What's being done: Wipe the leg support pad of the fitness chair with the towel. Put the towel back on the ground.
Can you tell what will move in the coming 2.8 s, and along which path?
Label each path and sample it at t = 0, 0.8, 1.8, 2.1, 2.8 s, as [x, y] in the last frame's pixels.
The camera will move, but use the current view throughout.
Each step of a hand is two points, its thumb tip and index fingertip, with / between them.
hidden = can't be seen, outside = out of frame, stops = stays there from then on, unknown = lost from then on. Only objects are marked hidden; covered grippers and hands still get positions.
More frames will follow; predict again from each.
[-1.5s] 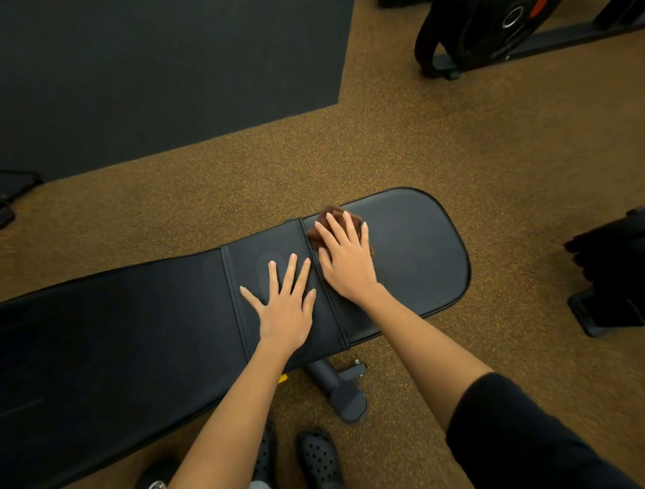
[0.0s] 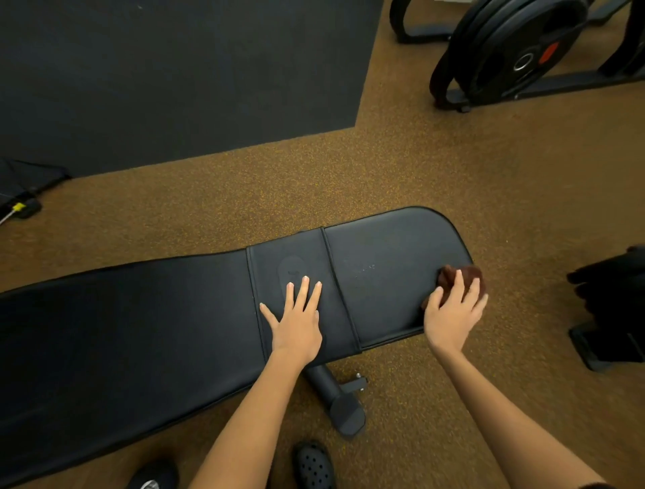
small brown towel: [457, 285] [212, 286] hidden hidden outside
left hand: [315, 310]/[318, 278] [226, 270]/[236, 280] unknown
right hand: [439, 294]/[457, 280] [208, 305]/[204, 274] unknown

